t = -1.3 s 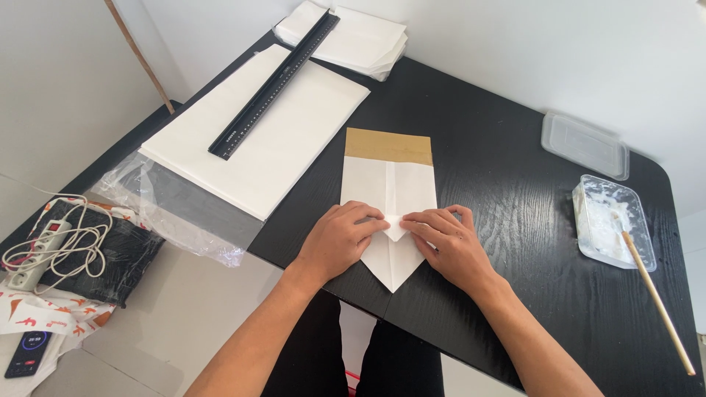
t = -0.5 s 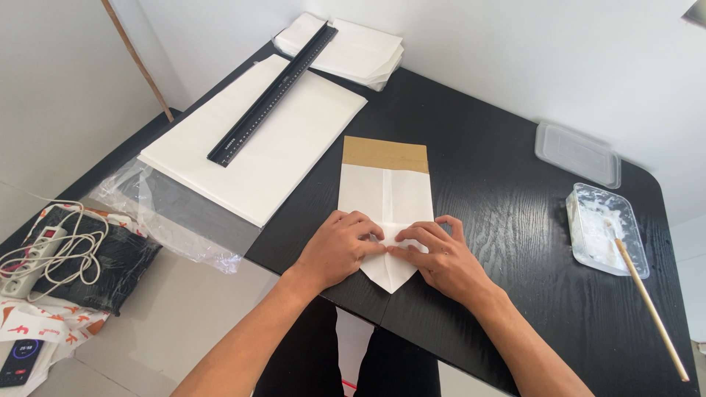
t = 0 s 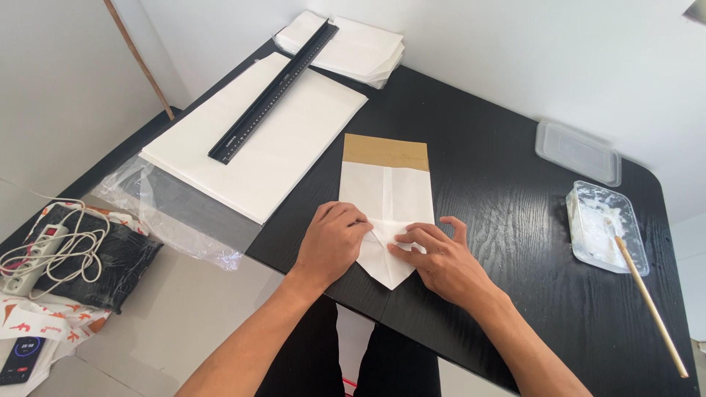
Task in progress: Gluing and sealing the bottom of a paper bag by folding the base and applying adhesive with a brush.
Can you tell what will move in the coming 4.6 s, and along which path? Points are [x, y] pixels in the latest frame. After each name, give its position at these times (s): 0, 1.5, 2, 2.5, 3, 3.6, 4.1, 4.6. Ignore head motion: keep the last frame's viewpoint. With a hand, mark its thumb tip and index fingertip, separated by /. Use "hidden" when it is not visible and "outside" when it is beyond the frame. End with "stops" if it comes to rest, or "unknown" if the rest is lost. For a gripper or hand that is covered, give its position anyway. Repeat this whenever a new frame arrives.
left hand: [361, 226]/[370, 231] [364, 244]/[383, 249] [353, 258]/[371, 257] [351, 247]/[374, 233] [359, 252]/[384, 248] [367, 283]/[371, 260] [368, 301]/[374, 275] [397, 301]/[396, 272]
right hand: [411, 251]/[393, 256] [419, 255]/[395, 255] [430, 260]/[406, 257] [417, 266]/[392, 259] [431, 256]/[405, 248] [433, 277]/[418, 261] [426, 303]/[400, 286] [427, 306]/[413, 278]

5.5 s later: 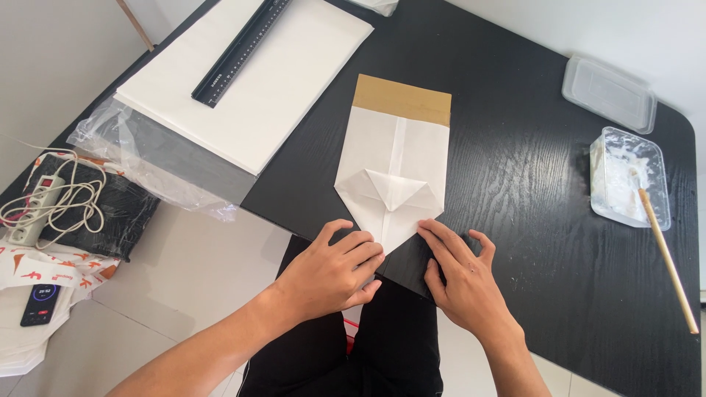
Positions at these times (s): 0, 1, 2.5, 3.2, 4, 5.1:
white paper bag with brown top band: [396, 161] [390, 166] [380, 188] [381, 182] [378, 172] [380, 163]
left hand: [380, 279]/[375, 258] [374, 275]/[378, 266] [358, 265]/[351, 260] [359, 253]/[349, 256] [362, 228]/[379, 215] [356, 215]/[383, 198]
right hand: [434, 261]/[419, 229] [435, 262]/[416, 234] [412, 269]/[407, 261] [409, 260]/[411, 259] [413, 246]/[413, 241] [384, 278]/[416, 225]

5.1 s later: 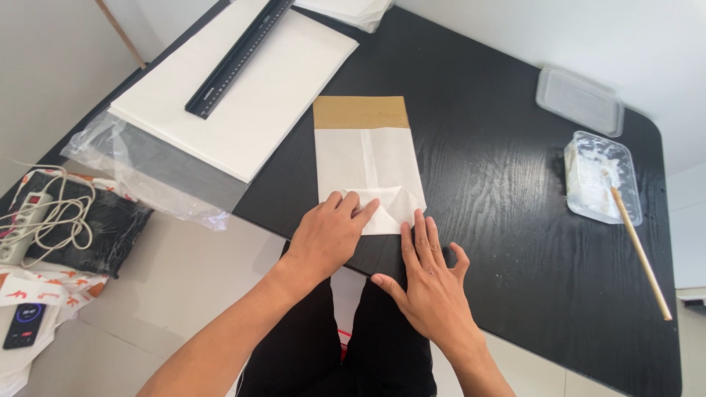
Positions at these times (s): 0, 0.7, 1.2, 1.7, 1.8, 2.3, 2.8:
white paper bag with brown top band: [368, 168] [375, 160] [378, 160] [381, 151] stops
wooden-handled glue brush: [638, 247] [638, 247] [690, 183] [669, 180] [667, 180] [610, 185] [536, 218]
left hand: [347, 218]/[372, 201] [360, 228]/[359, 229] [360, 227]/[361, 228] [368, 214]/[364, 221] [371, 211]/[368, 218] stops
right hand: [375, 277]/[404, 225] [614, 252]/[660, 252] outside/[705, 190] outside/[702, 187] outside/[697, 190] [679, 205]/[662, 206] [569, 218]/[561, 225]

